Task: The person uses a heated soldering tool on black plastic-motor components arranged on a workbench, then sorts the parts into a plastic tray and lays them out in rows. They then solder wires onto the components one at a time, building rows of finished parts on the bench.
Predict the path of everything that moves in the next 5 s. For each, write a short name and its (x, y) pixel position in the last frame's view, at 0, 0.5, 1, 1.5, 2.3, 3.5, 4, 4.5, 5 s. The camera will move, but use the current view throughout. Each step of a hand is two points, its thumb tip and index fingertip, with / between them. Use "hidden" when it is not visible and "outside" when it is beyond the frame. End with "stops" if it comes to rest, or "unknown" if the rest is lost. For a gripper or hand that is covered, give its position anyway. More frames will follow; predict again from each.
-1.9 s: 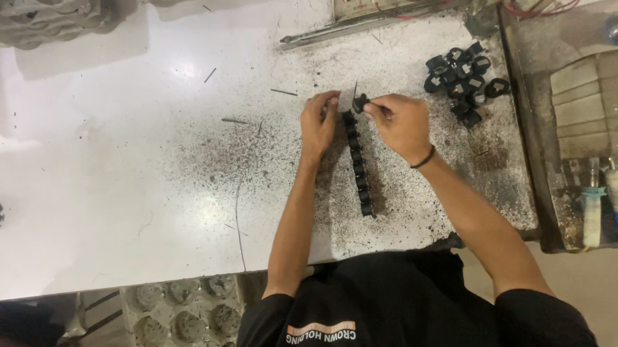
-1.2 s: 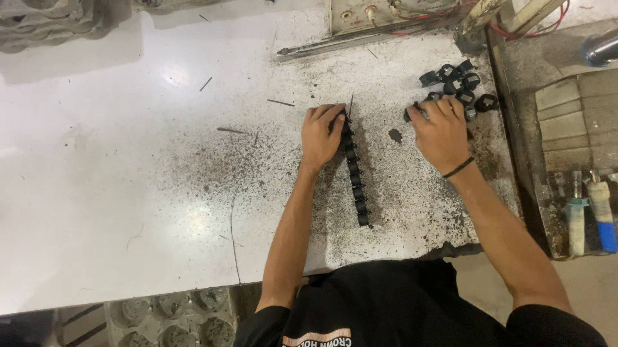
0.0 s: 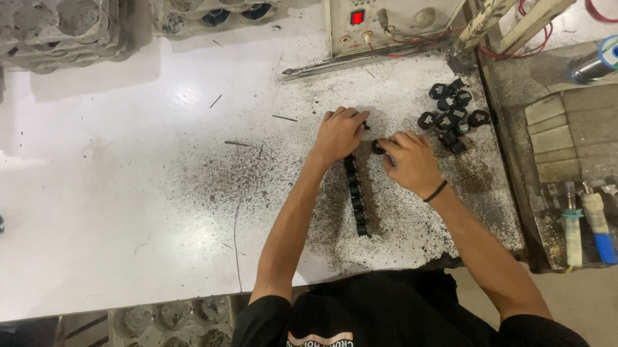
black plastic coil bobbin: (379, 147) (363, 142) (361, 140) (362, 138) (362, 141) hidden hidden (362, 137) (362, 137)
black plastic coil bobbin: (426, 120) (426, 120) (426, 119) (367, 152) stops
black plastic coil bobbin: hidden hidden hidden hidden (384, 172) (368, 163) stops
black plastic coil bobbin: hidden hidden hidden hidden hidden (445, 122) (441, 124) (374, 190) hidden
black plastic coil bobbin: hidden hidden hidden hidden hidden (456, 143) (456, 143) (456, 143) (436, 164)
left hand: (359, 127)/(365, 114) (357, 129)/(365, 119) (357, 129)/(366, 116) (361, 143)/(371, 129) (365, 155)/(372, 130) (368, 170)/(373, 127) (368, 166)/(372, 126) (369, 179)/(372, 175) (373, 187)/(374, 182)
right hand: (387, 155)/(383, 145) (368, 146)/(373, 149) (427, 130)/(425, 113) (371, 157)/(373, 156) (377, 173)/(378, 166) (378, 186)/(381, 183) (438, 132)/(435, 128) (379, 200)/(380, 195) (427, 169)/(437, 160)

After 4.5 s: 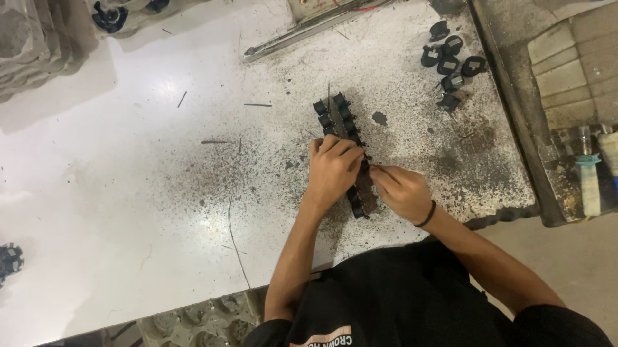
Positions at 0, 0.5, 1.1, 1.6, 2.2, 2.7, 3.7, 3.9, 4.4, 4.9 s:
black plastic coil bobbin: (448, 102) (428, 129) (373, 176) hidden hidden (371, 182) stops
black plastic coil bobbin: (452, 83) (452, 83) (452, 83) (408, 152) (376, 191) stops
black plastic coil bobbin: (447, 66) (447, 66) (447, 66) (447, 66) (447, 66) (409, 174) (382, 205) stops
black plastic coil bobbin: (431, 57) (431, 57) (431, 57) (431, 57) (431, 57) (431, 57) (427, 58) (406, 95) (370, 115) (370, 115)
black plastic coil bobbin: (452, 45) (452, 45) (452, 45) (452, 45) (452, 45) (452, 45) (452, 45) (452, 45) (444, 48) (385, 138)
left hand: (358, 157)/(360, 153) (363, 166)/(363, 161) (364, 171)/(366, 166) (371, 186)/(371, 179) (368, 185)/(371, 180) (374, 201)/(375, 192) (382, 214)/(384, 206) (381, 206)/(378, 198) (363, 172)/(361, 163) (367, 116)/(371, 99)
right hand: (372, 177)/(373, 172) (420, 136)/(429, 124) (390, 159)/(391, 160) (418, 155)/(413, 144) (422, 121)/(427, 115) (405, 181)/(414, 171) (423, 66)/(433, 56) (405, 97)/(405, 89) (434, 54)/(450, 42) (395, 146)/(388, 133)

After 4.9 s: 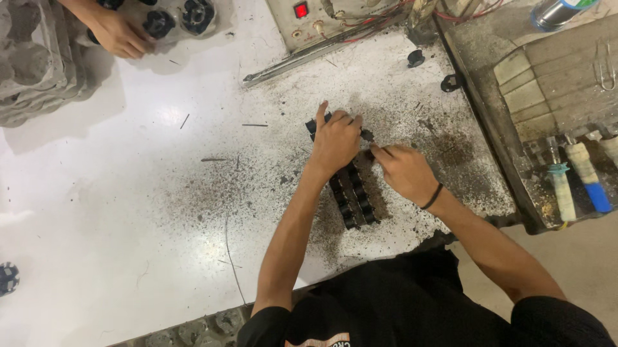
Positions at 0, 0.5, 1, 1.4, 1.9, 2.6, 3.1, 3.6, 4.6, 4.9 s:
soldering iron with teal collar: (560, 180) (560, 180) (560, 180) (560, 180) (560, 180) (560, 180) (560, 180) (560, 180) (561, 180) (522, 234)
black plastic coil bobbin: (372, 152) (367, 140) hidden hidden hidden hidden hidden (364, 144) stops
black plastic coil bobbin: (415, 59) (409, 58) (368, 156) (367, 157) (368, 157) hidden hidden (368, 156) stops
black plastic coil bobbin: (450, 83) (450, 83) (450, 83) (450, 83) (451, 82) (378, 173) (377, 171) (372, 168) stops
left hand: (355, 133)/(359, 118) (357, 139)/(364, 121) (361, 148)/(366, 128) (362, 148)/(369, 129) (362, 148)/(369, 133) (367, 164)/(372, 133) (372, 174)/(373, 128) (335, 169)/(316, 143) (308, 197)/(315, 194) (446, 233)/(451, 231)
right hand: (383, 161)/(375, 149) (399, 63)/(412, 58) (373, 166)/(375, 161) (441, 96)/(444, 88) (373, 159)/(378, 159) (385, 178)/(390, 174) (390, 175)/(396, 172) (430, 211)/(429, 207) (553, 194)/(568, 195) (515, 241)/(530, 237)

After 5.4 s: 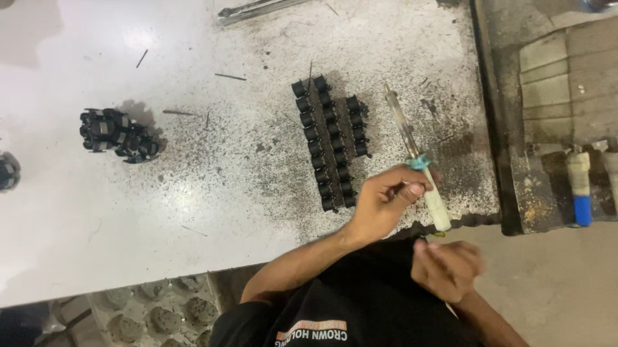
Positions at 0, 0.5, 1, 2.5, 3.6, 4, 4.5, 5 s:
soldering iron with teal collar: (419, 164) (415, 139) (367, 99) (358, 102) (358, 101) (364, 119) stops
left hand: (422, 193)/(431, 187) (285, 178)/(302, 181) (291, 92)/(298, 81) (299, 90)/(301, 90) (300, 86)/(301, 86) (295, 99)/(297, 94) (304, 103)/(307, 99) (301, 104)/(306, 98)
right hand: (413, 237)/(420, 228) (441, 148)/(422, 131) (374, 102)/(373, 87) (365, 108)/(363, 91) (365, 108)/(363, 90) (371, 121)/(370, 105) stops

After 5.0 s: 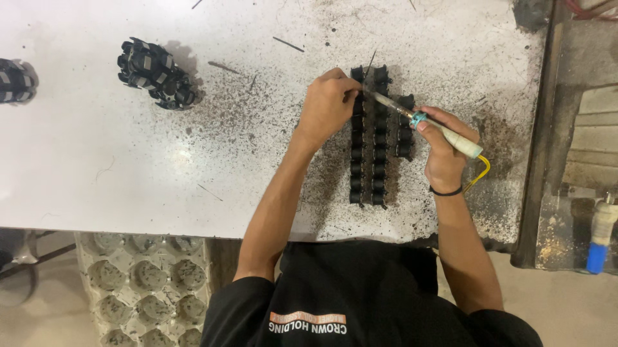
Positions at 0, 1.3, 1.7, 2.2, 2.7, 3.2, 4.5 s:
soldering iron with teal collar: (419, 120) (419, 119) (437, 117) (419, 139) (421, 135) (419, 138) (443, 141)
left hand: (354, 91)/(359, 86) (355, 92)/(359, 88) (355, 89)/(355, 85) (353, 108)/(357, 102) (351, 110)/(359, 103) (356, 108)/(359, 104) (349, 111)/(351, 106)
right hand: (421, 124)/(426, 108) (424, 124)/(426, 108) (439, 126)/(442, 110) (420, 143)/(424, 128) (424, 141)/(427, 126) (423, 143)/(425, 127) (443, 149)/(447, 133)

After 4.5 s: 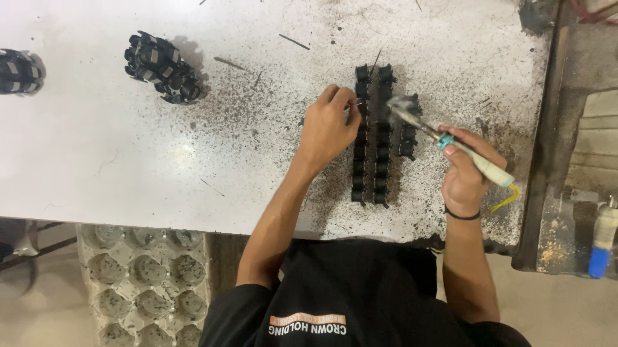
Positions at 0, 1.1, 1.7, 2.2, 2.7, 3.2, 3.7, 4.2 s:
soldering iron with teal collar: (446, 141) (422, 154) (420, 155) (424, 153) (433, 153) (423, 174) stops
left hand: (353, 109)/(355, 104) (358, 122)/(363, 117) (359, 124)/(363, 121) (358, 124)/(363, 120) (361, 119)/(361, 115) (356, 141)/(361, 135) stops
right hand: (446, 149)/(450, 133) (427, 160)/(430, 145) (427, 161)/(430, 146) (427, 159)/(429, 144) (440, 158)/(441, 143) (427, 180)/(430, 166) stops

